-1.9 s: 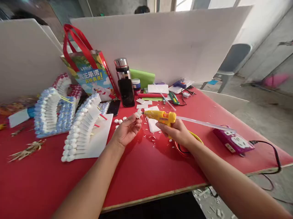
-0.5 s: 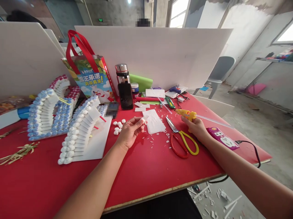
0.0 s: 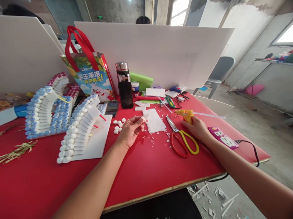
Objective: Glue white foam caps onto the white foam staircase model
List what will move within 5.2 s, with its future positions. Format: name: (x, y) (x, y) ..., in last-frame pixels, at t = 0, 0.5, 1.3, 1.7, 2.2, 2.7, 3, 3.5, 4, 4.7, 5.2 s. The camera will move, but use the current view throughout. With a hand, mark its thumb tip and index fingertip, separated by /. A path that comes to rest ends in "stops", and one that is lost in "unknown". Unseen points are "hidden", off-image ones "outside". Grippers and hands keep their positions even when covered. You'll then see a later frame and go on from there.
left hand: (144, 119)/(144, 118) (146, 121)/(146, 119) (147, 120)/(147, 119) (146, 120)/(146, 119) (146, 120)/(145, 120) (147, 120)/(145, 121) (147, 121)/(145, 122) (148, 121)/(143, 122) (148, 121)/(143, 122) (148, 121)/(140, 123) (146, 119)/(140, 122)
right hand: (182, 121)/(189, 124) (184, 133)/(181, 127) (151, 116)/(149, 121) (151, 118)/(151, 127) (149, 119)/(146, 126) (148, 121)/(142, 120) (148, 122)/(142, 120) (149, 126)/(141, 120) (147, 128)/(140, 121) (145, 129)/(141, 122) (146, 126)/(141, 123)

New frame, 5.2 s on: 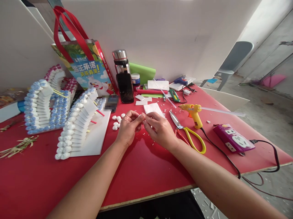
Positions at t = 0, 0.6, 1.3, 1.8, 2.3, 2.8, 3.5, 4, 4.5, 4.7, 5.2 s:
small white foam cap: (143, 116) (143, 114) (146, 115) (146, 116) (147, 116) (147, 117) (147, 116) (145, 116) (146, 115) (146, 115) (149, 115)
left hand: (145, 115)/(138, 119) (145, 113)/(141, 118) (147, 117)/(145, 116) (148, 118)/(146, 119) (147, 118)/(146, 119) (148, 118)/(147, 119) (148, 118)/(146, 117) (146, 115)/(145, 117) (146, 118)/(145, 113) stops
right hand: (145, 123)/(139, 120) (147, 119)/(141, 115) (150, 118)/(145, 117) (150, 119)/(145, 118) (150, 119)/(146, 119) (150, 119)/(146, 120) (150, 118)/(147, 119) (164, 119)/(168, 122) (185, 140)/(187, 135) (186, 141)/(185, 133) (173, 139)/(177, 126)

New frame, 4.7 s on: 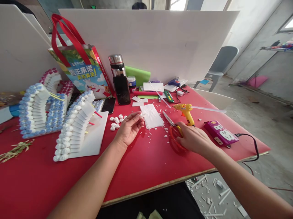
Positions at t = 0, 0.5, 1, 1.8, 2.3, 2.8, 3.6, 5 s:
scissors with red and yellow handles: (176, 128) (174, 125) (164, 130) (164, 132) (169, 134) (170, 130) (169, 133) (170, 130)
small white foam cap: (142, 115) (145, 115) (147, 117) (149, 118) (153, 121) (150, 118) (152, 122) (152, 121)
left hand: (140, 116)/(139, 113) (144, 117)/(141, 113) (147, 118)/(145, 116) (149, 119)/(148, 117) (154, 122)/(152, 119) (148, 121)/(148, 116) (151, 123)/(151, 118) (150, 122)/(150, 117)
right hand: (181, 138)/(179, 131) (167, 136)/(171, 124) (157, 143)/(161, 126) (160, 138)/(160, 129) (164, 142)/(164, 135) (162, 141)/(167, 127) (164, 138)/(168, 132) (166, 137)/(169, 125)

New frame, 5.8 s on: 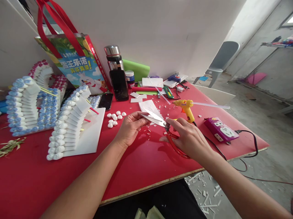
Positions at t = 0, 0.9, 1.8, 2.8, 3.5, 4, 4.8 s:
scissors with red and yellow handles: (169, 128) (176, 127) (170, 124) (165, 127) (166, 129) (175, 124) (173, 125)
left hand: (149, 118)/(148, 114) (144, 114)/(147, 114) (145, 115)/(144, 111) (149, 117)/(148, 115) (149, 118)/(148, 115) (150, 120)/(150, 113) (148, 117)/(148, 114)
right hand: (165, 134)/(167, 123) (173, 129)/(180, 133) (162, 136)/(168, 121) (156, 139)/(161, 125) (160, 135)/(162, 126) (169, 128)/(174, 124) (165, 137)/(170, 122)

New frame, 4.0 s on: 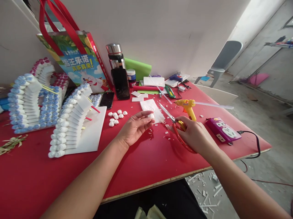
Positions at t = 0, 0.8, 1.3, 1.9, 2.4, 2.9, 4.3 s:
scissors with red and yellow handles: (176, 123) (175, 125) (168, 128) (168, 128) (174, 128) (172, 127) (172, 131)
left hand: (151, 119)/(152, 113) (150, 116)/(150, 113) (152, 118)/(153, 115) (152, 118)/(152, 116) (153, 119)/(153, 116) (151, 118)/(150, 115) (154, 121)/(153, 119)
right hand: (171, 127)/(175, 124) (167, 136)/(172, 121) (161, 140)/(166, 125) (164, 136)/(167, 126) (167, 134)/(171, 127) (165, 139)/(170, 122) (168, 138)/(170, 128)

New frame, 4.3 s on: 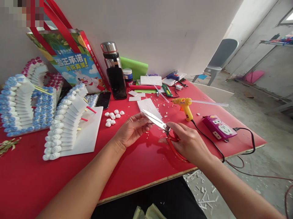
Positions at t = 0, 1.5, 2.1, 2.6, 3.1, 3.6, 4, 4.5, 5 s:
scissors with red and yellow handles: (168, 130) (166, 128) (167, 129) (167, 130) (174, 126) (169, 129) (168, 130) (168, 130) (175, 125)
left hand: (150, 120)/(149, 118) (149, 119)/(149, 122) (150, 119)/(149, 125) (151, 120)/(149, 125) (148, 120)/(148, 116) (150, 123)/(151, 118) (150, 121)/(150, 118) (151, 121)/(151, 121) (150, 121)/(149, 116)
right hand: (165, 137)/(166, 127) (161, 135)/(164, 124) (164, 135)/(166, 124) (164, 136)/(166, 126) (166, 135)/(170, 120) (164, 137)/(166, 124) (165, 136)/(167, 124) (165, 136)/(167, 125) (168, 133)/(170, 120)

